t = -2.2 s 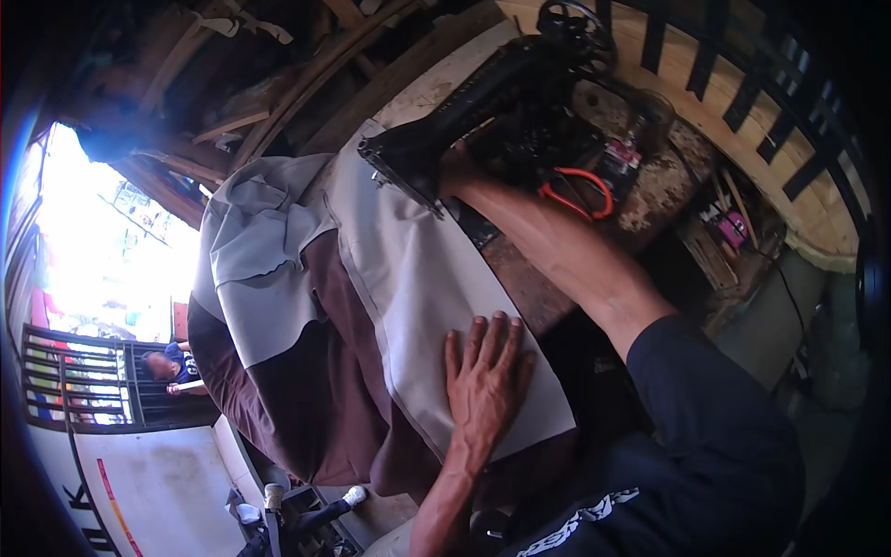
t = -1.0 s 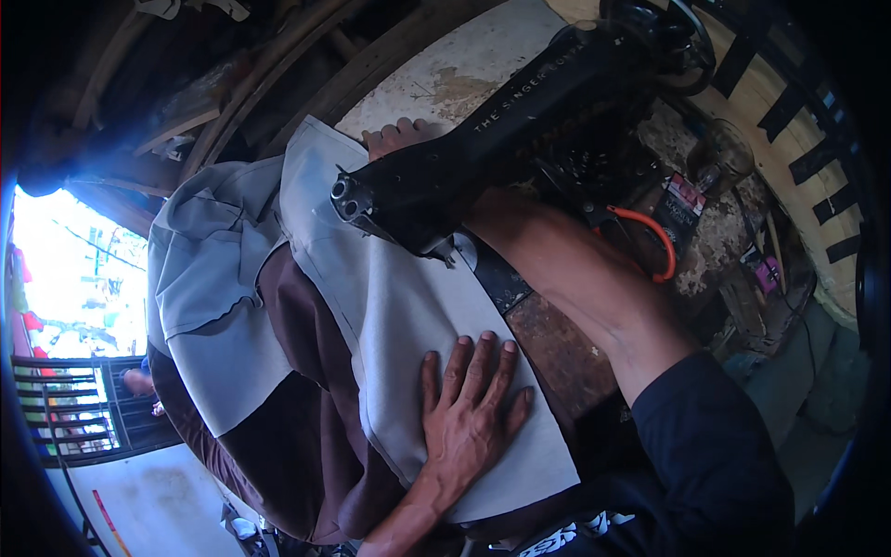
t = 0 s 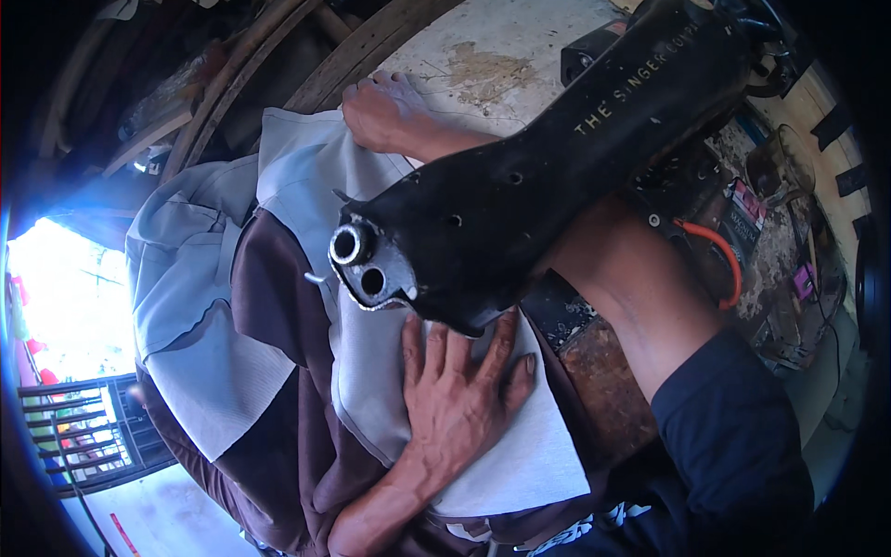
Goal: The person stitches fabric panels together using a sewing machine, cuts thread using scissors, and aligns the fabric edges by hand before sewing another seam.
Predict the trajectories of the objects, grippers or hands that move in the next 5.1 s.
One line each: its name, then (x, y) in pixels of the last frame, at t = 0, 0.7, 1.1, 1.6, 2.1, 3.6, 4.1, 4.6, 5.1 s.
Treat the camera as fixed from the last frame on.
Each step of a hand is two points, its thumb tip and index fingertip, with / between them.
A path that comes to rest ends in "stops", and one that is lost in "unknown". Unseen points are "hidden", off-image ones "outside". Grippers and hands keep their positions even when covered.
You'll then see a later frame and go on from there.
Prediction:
brown and grey fabric cover: (327, 341) (362, 456) (348, 425) (406, 489) (392, 444) (400, 440) (351, 416) (349, 402) (349, 387)
left hand: (517, 365)/(510, 306) (442, 499)/(431, 478) (382, 495)/(371, 484) (474, 507)/(450, 512) (529, 448)/(540, 434) (568, 452)/(584, 425) (566, 453)/(584, 425) (543, 448)/(569, 409) (529, 421)/(555, 376)
right hand: (361, 121)/(362, 108) (632, 431)/(624, 434) (581, 503)/(575, 479) (622, 487)/(618, 431) (571, 468)/(573, 450) (539, 231)/(540, 213) (384, 202)/(370, 144) (364, 179)/(364, 149) (360, 188)/(361, 153)

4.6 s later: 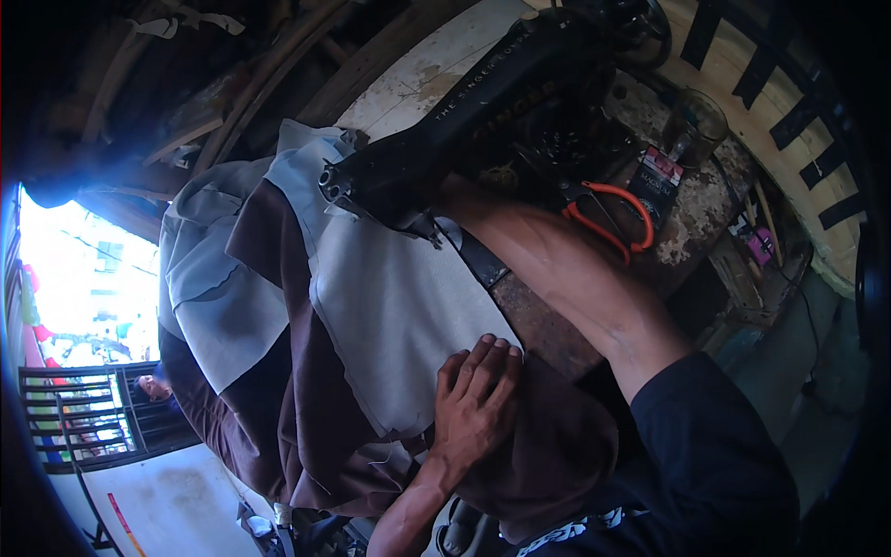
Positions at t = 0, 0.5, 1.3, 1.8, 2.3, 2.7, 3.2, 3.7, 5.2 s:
brown and grey fabric cover: (341, 337) (342, 321) (336, 302) (332, 309) (332, 307) (334, 319) (340, 327) stops
left hand: (503, 394)/(519, 350) (489, 366)/(505, 319) (459, 327)/(474, 282) (451, 307)/(462, 262) (456, 293)/(467, 256) (456, 287)/(464, 250) (448, 277)/(456, 248) (443, 279)/(452, 249) (451, 282)/(455, 251)
right hand: (368, 173)/(369, 151) (363, 178)/(365, 153) (361, 146)/(351, 136) (352, 133)/(344, 128) (352, 123)/(344, 118) (349, 130)/(348, 127) (433, 147)/(429, 145) (432, 160)/(425, 156) (429, 123)/(409, 143)

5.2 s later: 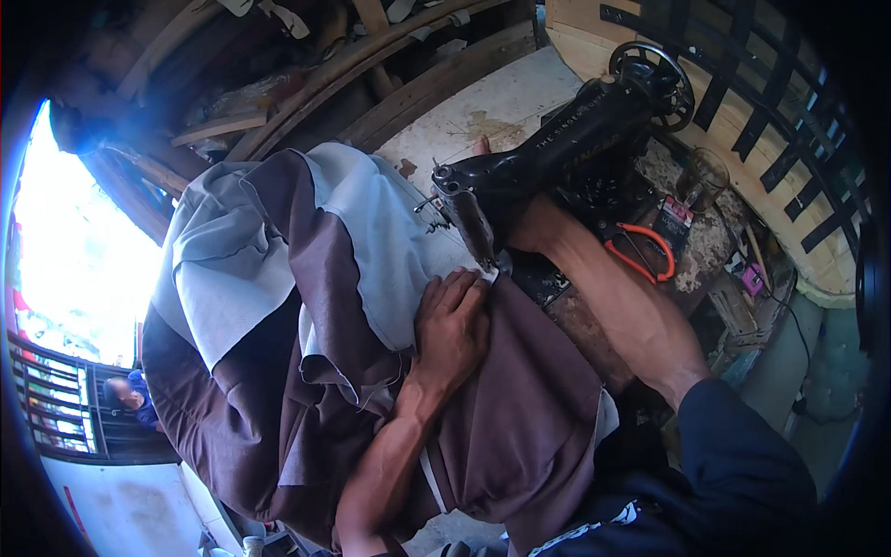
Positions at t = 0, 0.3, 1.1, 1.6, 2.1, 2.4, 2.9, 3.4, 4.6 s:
brown and grey fabric cover: (362, 348) (349, 359) (338, 358) (315, 393) (311, 392) (309, 398) (332, 420) (351, 449) (365, 429)
orange-handled scissors: (626, 242) (626, 242) (626, 242) (615, 255) (513, 402) (534, 366) (545, 299) stops
left hand: (478, 313)/(485, 282) (466, 312)/(473, 282) (440, 371)/(449, 330) (414, 388)/(416, 368) (413, 393)/(422, 371) (412, 399)/(419, 379) (429, 455)/(437, 430) (416, 501)/(416, 479) (529, 528)/(502, 514)
right hand: (474, 159)/(452, 175) (524, 238)/(550, 246) (651, 44)/(661, 50) (636, 261)/(619, 221) (524, 407)/(509, 407) (520, 384)/(528, 339) (540, 454)/(556, 445) (555, 471)/(562, 465) (530, 546)/(526, 497)

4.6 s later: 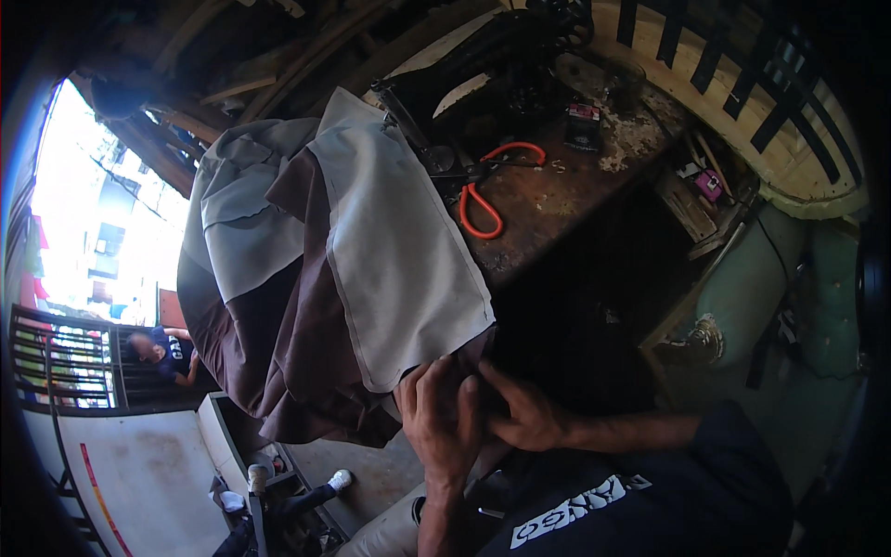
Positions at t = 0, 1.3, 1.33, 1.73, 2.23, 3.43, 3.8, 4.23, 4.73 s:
brown and grey fabric cover: (334, 272) (337, 308) (336, 313) (341, 315) (325, 309) (326, 319) (330, 341) (367, 293) (352, 299)
left hand: (472, 382)/(445, 361) (435, 474)/(429, 466) (419, 480)/(419, 474) (383, 393)/(357, 382) (421, 408)/(384, 400) (373, 376)/(366, 362) (316, 345)/(311, 319) (415, 330)/(414, 313) (464, 446)/(452, 424)
right hand: (481, 416)/(475, 359) (499, 323)/(493, 315) (500, 326)/(494, 318) (507, 342)/(503, 331) (511, 333)/(508, 326) (504, 319)/(501, 309) (592, 328)/(593, 314) (572, 334)/(575, 324) (590, 351)/(585, 339)

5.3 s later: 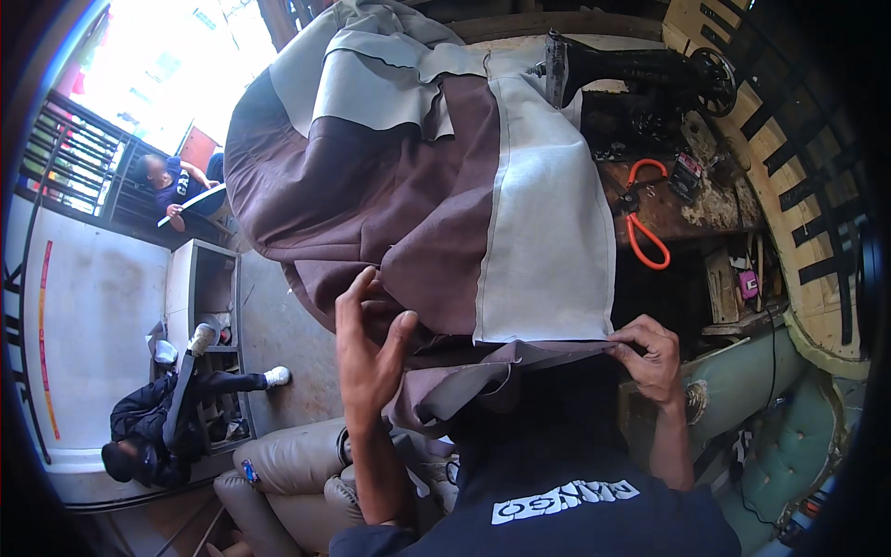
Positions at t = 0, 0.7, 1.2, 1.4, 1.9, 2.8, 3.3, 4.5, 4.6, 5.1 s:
brown and grey fabric cover: (425, 212) (434, 208) (441, 204) (454, 206) (430, 210) (437, 203) (433, 205) (445, 197) stops
left hand: (412, 310)/(394, 286) (632, 374)/(603, 362) (632, 324)/(636, 295) (433, 299)/(414, 296) (554, 416)/(548, 404) (467, 371)/(466, 354) (472, 369)/(463, 358) (509, 383)/(517, 368) (511, 386)/(519, 372) (438, 325)/(412, 302)
right hand: (614, 348)/(613, 337) (615, 349)/(610, 338) (612, 346)/(607, 336) (611, 348)/(607, 337) (600, 337)/(602, 326) (599, 341)/(602, 331) (601, 341)/(604, 328) (606, 347)/(603, 331) (600, 350)/(594, 336) (590, 362)/(580, 340)

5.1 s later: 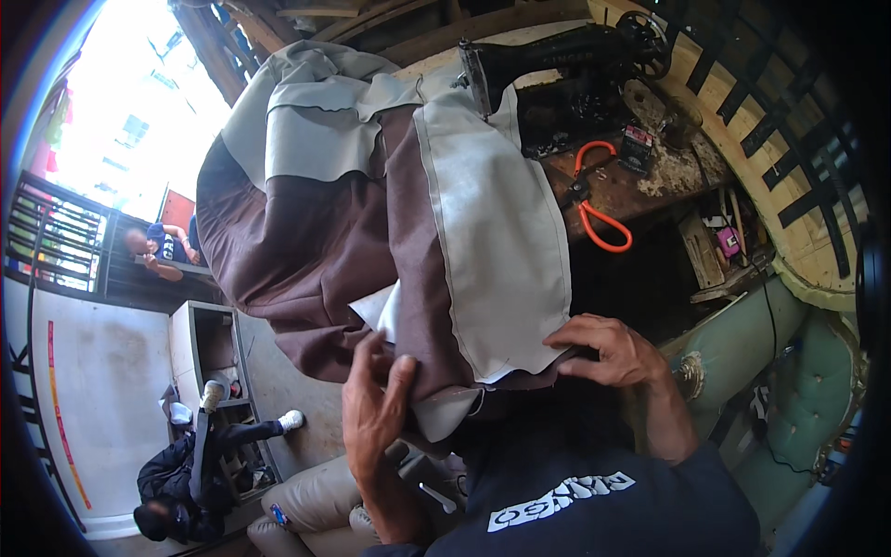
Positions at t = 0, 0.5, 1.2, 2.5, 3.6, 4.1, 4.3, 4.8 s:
brown and grey fabric cover: (390, 234) (413, 242) (402, 237) (405, 242) (375, 236) (375, 257) (372, 262) (366, 281)
left hand: (401, 354)/(377, 336) (677, 395)/(701, 359) (459, 343)/(440, 338) (613, 428)/(603, 408) (313, 263)/(307, 261) (471, 399)/(460, 384) (404, 391)/(396, 391) (384, 390)/(361, 380)
right hand: (567, 360)/(552, 340) (557, 306)/(552, 285) (558, 385)/(563, 273) (604, 304)/(600, 229) (599, 168)/(595, 150) (440, 194)/(428, 165) (443, 179)/(435, 149) (425, 305)/(421, 296)

